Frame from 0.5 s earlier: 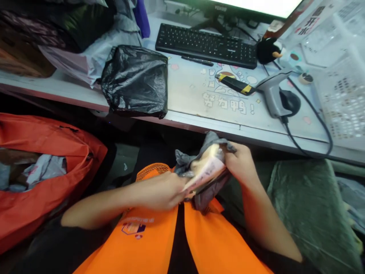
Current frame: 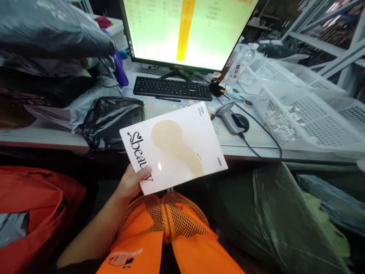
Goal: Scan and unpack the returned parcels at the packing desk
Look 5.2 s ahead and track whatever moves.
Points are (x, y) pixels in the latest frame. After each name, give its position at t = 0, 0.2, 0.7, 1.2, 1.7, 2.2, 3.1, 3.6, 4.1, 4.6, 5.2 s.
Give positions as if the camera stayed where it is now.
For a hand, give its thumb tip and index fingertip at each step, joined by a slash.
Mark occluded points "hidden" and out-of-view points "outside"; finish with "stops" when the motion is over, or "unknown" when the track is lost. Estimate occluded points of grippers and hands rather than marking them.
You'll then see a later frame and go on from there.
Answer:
flat white and beige Sbeauty package: (173, 148) (163, 123) (177, 133) (178, 136) (179, 136) (179, 134) (306, 150) hidden hidden hidden hidden
black plastic mailer: (111, 122) (111, 122) (111, 122) (111, 122) (111, 122) (111, 122) (111, 122) (111, 122) (142, 125) (163, 117) (160, 119)
gray barcode scanner: (229, 118) (229, 118) (228, 113) (223, 140) (230, 111) (236, 113) (236, 113) (236, 113) (227, 112) (232, 108) (209, 107)
left hand: (149, 166)/(154, 159) (161, 150)/(165, 142) (185, 158)/(182, 138) (176, 160)/(178, 145) (175, 160)/(178, 145) (171, 158)/(177, 144) unknown

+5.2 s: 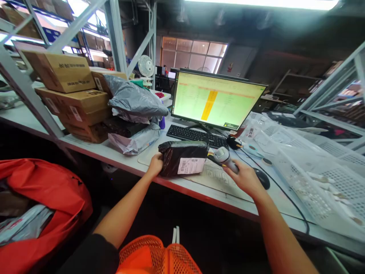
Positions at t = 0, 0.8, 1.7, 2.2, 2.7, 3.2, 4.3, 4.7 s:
black plastic mailer: (182, 158) (181, 162) (180, 163) (181, 164) (185, 164) (190, 163) (184, 154) (187, 169)
gray barcode scanner: (224, 158) (240, 166) stops
black and yellow utility knife: (212, 158) (212, 158) (212, 158) (212, 158) (212, 158) hidden (224, 147) (193, 150)
black computer mouse: (262, 179) (258, 172) (258, 173) (258, 173) (259, 177) stops
right hand: (225, 168)/(226, 163) (253, 171)/(255, 164) (252, 172)/(254, 168) (252, 172)/(254, 170) (226, 157)/(225, 152) (216, 146)/(214, 141) (222, 148)/(220, 143) (195, 148)/(189, 146)

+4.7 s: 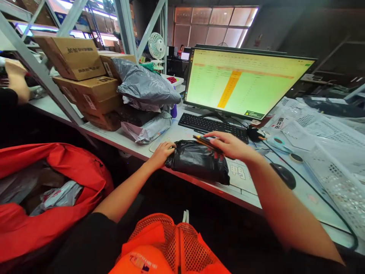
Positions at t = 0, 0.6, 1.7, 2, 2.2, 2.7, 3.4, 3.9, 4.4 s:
black plastic mailer: (198, 161) (196, 161) (190, 166) (192, 167) (182, 170) (195, 220) (215, 273) hidden hidden
white and blue Sbeauty box: hidden hidden (188, 164) (188, 167) (185, 189) (182, 242) (192, 270) (188, 209) (185, 168)
black and yellow utility knife: (206, 142) (257, 175) (241, 172) stops
left hand: (172, 154)/(176, 155) (170, 151)/(173, 154) (187, 188)/(191, 181) (178, 186)/(182, 189) (166, 185)/(170, 189) (179, 238)/(181, 194) (200, 255)/(196, 203) unknown
right hand: (209, 140)/(203, 138) (254, 173)/(245, 172) (192, 148)/(191, 144) (190, 148)/(189, 147) (188, 165)/(188, 167) (215, 230)/(208, 232) (199, 246)/(198, 231) unknown

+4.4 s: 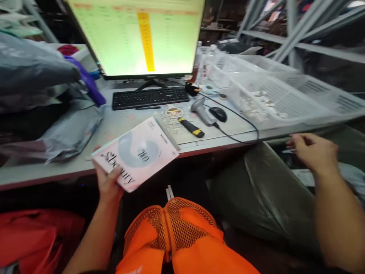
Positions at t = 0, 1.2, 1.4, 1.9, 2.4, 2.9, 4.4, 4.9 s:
white and blue Sbeauty box: (137, 154) (156, 133) (153, 136) (147, 122) (139, 124) (135, 124) hidden hidden
gray barcode scanner: (203, 111) (191, 98) (187, 96) (182, 92) (197, 108) (201, 111) stops
large gray plastic mailer: (31, 68) (31, 68) (31, 68) (31, 68) (31, 68) (31, 68) (31, 68) outside
left hand: (123, 165)/(100, 145) (138, 149)/(140, 133) (139, 148)/(139, 131) (140, 143)/(129, 134) (131, 139)/(126, 135) (128, 139)/(124, 135) (108, 133)/(105, 124) (14, 85)/outside
right hand: (287, 138)/(281, 141) (193, 113)/(204, 104) unknown

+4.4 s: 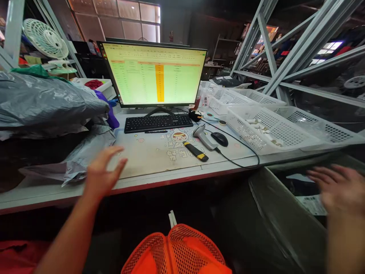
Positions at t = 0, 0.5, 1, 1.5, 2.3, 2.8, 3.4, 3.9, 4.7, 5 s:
gray barcode scanner: (204, 137) (204, 137) (204, 137) (204, 137) (201, 130) (190, 180) (198, 135) (200, 148) stops
black and yellow utility knife: (196, 151) (196, 151) (196, 151) (196, 151) (196, 151) (196, 151) (196, 151) (196, 151) (190, 148) (199, 130)
large gray plastic mailer: (48, 100) (38, 99) (133, 135) (162, 149) (160, 148) (145, 135) (145, 151) (143, 152) (128, 135) (140, 151)
left hand: (125, 158)/(123, 149) (59, 118)/(45, 95) (91, 150)/(89, 150) (133, 151)/(137, 160) (133, 152)/(138, 160) (129, 149)/(129, 148) (113, 158)/(122, 159) (114, 157)/(121, 164) (108, 158)/(108, 151) (109, 175)/(124, 160)
right hand: (312, 154)/(299, 152) (214, 137)/(215, 131) (214, 138)/(214, 132) (214, 138)/(215, 132) (200, 135)/(205, 133) (216, 185)/(208, 170) (200, 138)/(205, 137) (182, 127)/(180, 120) (194, 151)/(193, 143) (205, 131)/(202, 126)

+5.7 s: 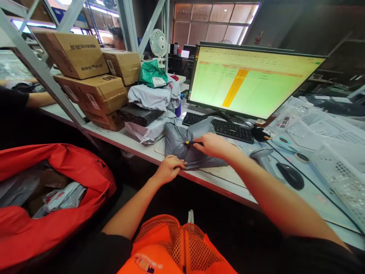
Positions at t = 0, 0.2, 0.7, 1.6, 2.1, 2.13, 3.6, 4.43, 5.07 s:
black and yellow utility knife: (195, 142) (246, 148) (264, 182) stops
large gray plastic mailer: (191, 145) (195, 144) (199, 152) (198, 152) (198, 174) (197, 174) (253, 193) hidden hidden
white Sbeauty plastic pouch: hidden hidden hidden (195, 147) (203, 158) (203, 159) (220, 184) (181, 131) (189, 135)
left hand: (180, 166)/(186, 169) (179, 165)/(184, 169) (196, 143)/(199, 141) (188, 123)/(189, 120) (202, 137)/(202, 137) (203, 139)/(201, 138) (207, 183)/(201, 162) (156, 131)/(158, 129) unknown
right hand: (196, 144)/(197, 146) (242, 152)/(243, 149) (223, 151)/(219, 146) (195, 172)/(197, 177) (227, 175)/(223, 170) (228, 167)/(223, 163) (270, 243)/(267, 206) unknown

